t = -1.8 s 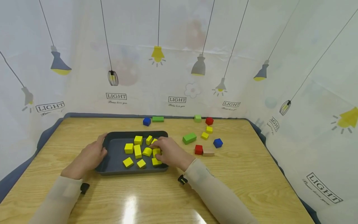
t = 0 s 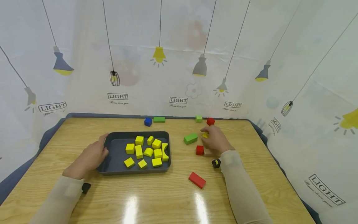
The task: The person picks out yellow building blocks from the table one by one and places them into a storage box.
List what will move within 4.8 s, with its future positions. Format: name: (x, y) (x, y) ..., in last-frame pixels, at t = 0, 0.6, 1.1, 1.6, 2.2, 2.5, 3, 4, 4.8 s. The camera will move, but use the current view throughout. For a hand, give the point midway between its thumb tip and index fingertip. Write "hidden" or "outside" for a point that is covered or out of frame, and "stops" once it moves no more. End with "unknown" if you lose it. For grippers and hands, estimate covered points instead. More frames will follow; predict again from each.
small yellow block: (205, 135) (206, 135) (205, 135) (200, 133) (184, 132) (170, 134) (162, 139) stops
right hand: (201, 134) (202, 134) (202, 134) (197, 132) (181, 131) (168, 133) (161, 134) (185, 128) (205, 128)

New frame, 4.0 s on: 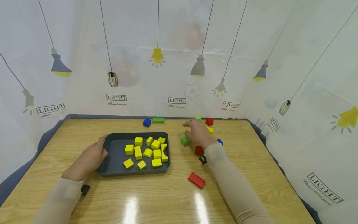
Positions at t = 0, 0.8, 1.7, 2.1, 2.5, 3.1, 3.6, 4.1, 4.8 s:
small yellow block: (210, 130) (208, 129) (207, 129) (206, 130) (202, 127) (184, 126) (166, 130) (147, 141) (117, 160)
right hand: (184, 128) (204, 128) (206, 129) (204, 129) (200, 127) (183, 126) (165, 130) (144, 137) (119, 153)

